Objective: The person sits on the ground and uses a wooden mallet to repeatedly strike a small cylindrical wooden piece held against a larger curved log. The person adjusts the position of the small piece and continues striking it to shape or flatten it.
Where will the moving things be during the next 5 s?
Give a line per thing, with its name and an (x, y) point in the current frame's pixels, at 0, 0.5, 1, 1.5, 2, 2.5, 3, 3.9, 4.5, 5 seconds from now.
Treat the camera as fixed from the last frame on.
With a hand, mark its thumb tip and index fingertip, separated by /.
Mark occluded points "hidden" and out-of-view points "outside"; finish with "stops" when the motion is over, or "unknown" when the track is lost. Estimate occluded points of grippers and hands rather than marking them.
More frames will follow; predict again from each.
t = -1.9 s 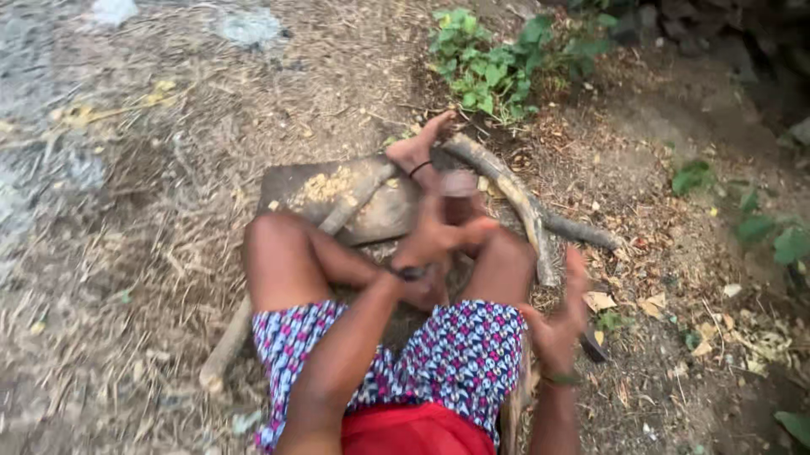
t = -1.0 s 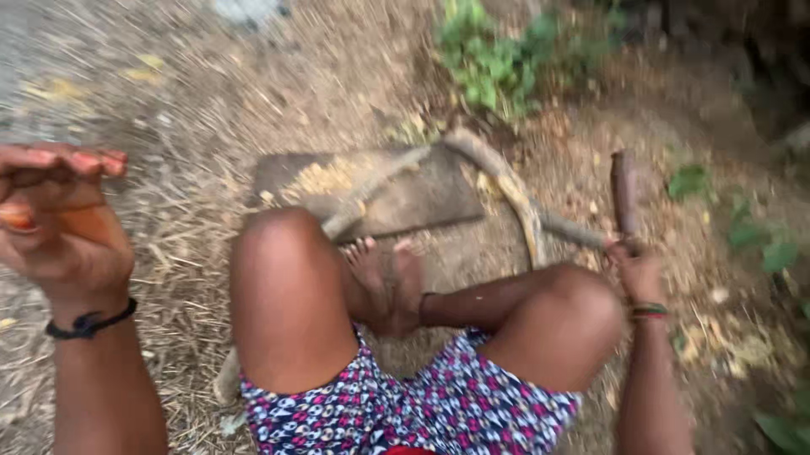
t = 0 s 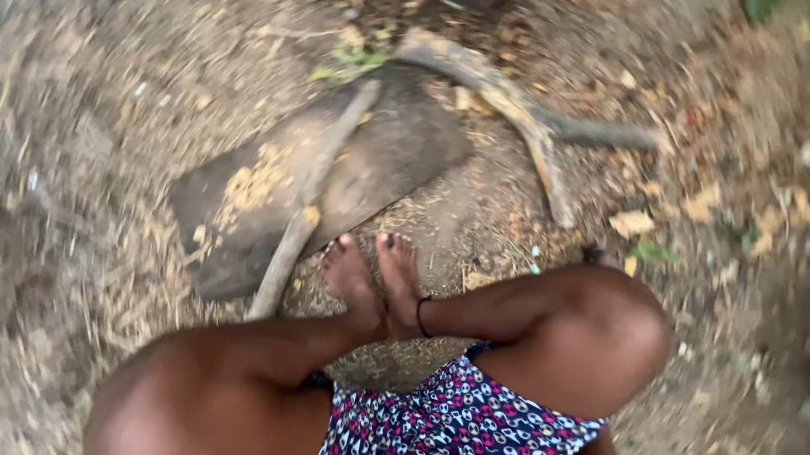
chisel with round brown handle: (595, 257) (437, 288) (447, 294) (465, 267) (473, 258) (491, 252) (482, 251) (751, 309) (677, 319) (342, 265)
long pale curved branch: (310, 202) (146, 294) (14, 296) (206, 198) (256, 189) (243, 177) (248, 171) (227, 154) stops
left hand: (321, 258)/(313, 258) (276, 287)/(263, 283) (84, 306)/(73, 297) (261, 307)/(227, 293) (303, 260)/(297, 264) (332, 267)/(321, 254) (335, 254)/(320, 249) (6, 365)/outside (249, 277)/(217, 258) (316, 282)/(324, 202)
right hand: (402, 239)/(399, 243) (263, 295)/(267, 294) (280, 283)/(285, 287) (319, 260)/(344, 250) (335, 249)/(354, 249) (344, 250)/(363, 242) (339, 249)/(358, 246) (770, 297)/(783, 305) (668, 317)/(669, 315) (372, 299)/(386, 302)

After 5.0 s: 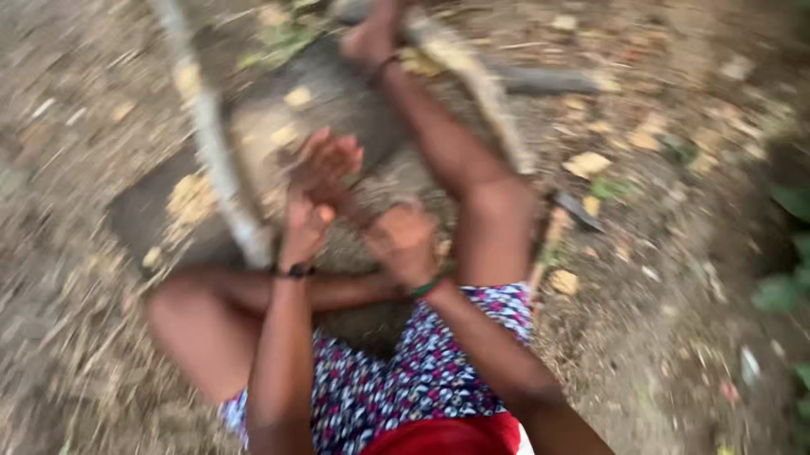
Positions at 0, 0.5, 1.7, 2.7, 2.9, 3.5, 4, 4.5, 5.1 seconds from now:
chisel with round brown handle: (339, 200) (242, 203) (244, 184) (276, 194) (280, 188) (255, 181) (179, 185) (102, 224) (90, 239)
wooden mallet with dark handle: hidden (513, 334) (548, 280) (519, 225) (425, 210) (442, 166) (481, 221) (414, 247) (379, 253)
left hand: (319, 207)/(316, 139) (277, 194)/(242, 184) (277, 193)/(266, 185) (298, 196)/(280, 183) (300, 195)/(283, 179) (282, 179)/(263, 176) (215, 168)/(204, 174) (144, 202)/(122, 207) (119, 207)/(94, 211)
right hand: (370, 235)/(383, 235) (535, 261)/(534, 260) (306, 42)/outside (572, 240)/(590, 196) (371, 211)/(397, 179) (418, 235)/(434, 207) (439, 278)/(447, 263) (398, 321)/(400, 310) (381, 330)/(386, 325)

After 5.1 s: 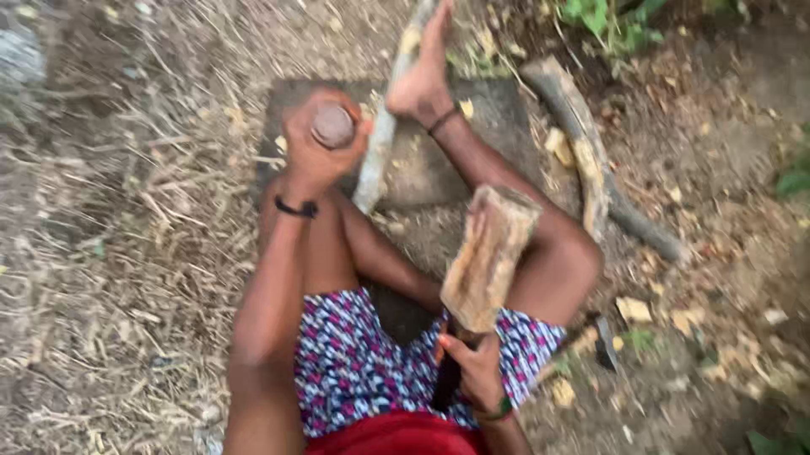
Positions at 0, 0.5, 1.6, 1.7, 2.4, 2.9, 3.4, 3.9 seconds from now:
chisel with round brown handle: (332, 126) (376, 128) (383, 143) (368, 147) (397, 176) (400, 173) (406, 176) (405, 178)
wooden mallet with dark handle: (481, 278) (491, 279) (481, 274) (485, 268) (510, 284) (494, 273) (702, 311) (462, 219)
left hand: (369, 120)/(353, 111) (413, 134)/(394, 120) (416, 145)/(404, 132) (404, 147)/(391, 133) (418, 193)/(408, 176) (408, 190)/(406, 164) (419, 194)/(417, 169) (418, 188)/(419, 168)
right hand: (443, 338)/(446, 337) (445, 337)/(442, 337) (432, 319)/(437, 312) (435, 316)/(439, 308) (452, 318)/(458, 312) (438, 310)/(443, 308) (625, 298)/(651, 283) (461, 280)/(496, 244)

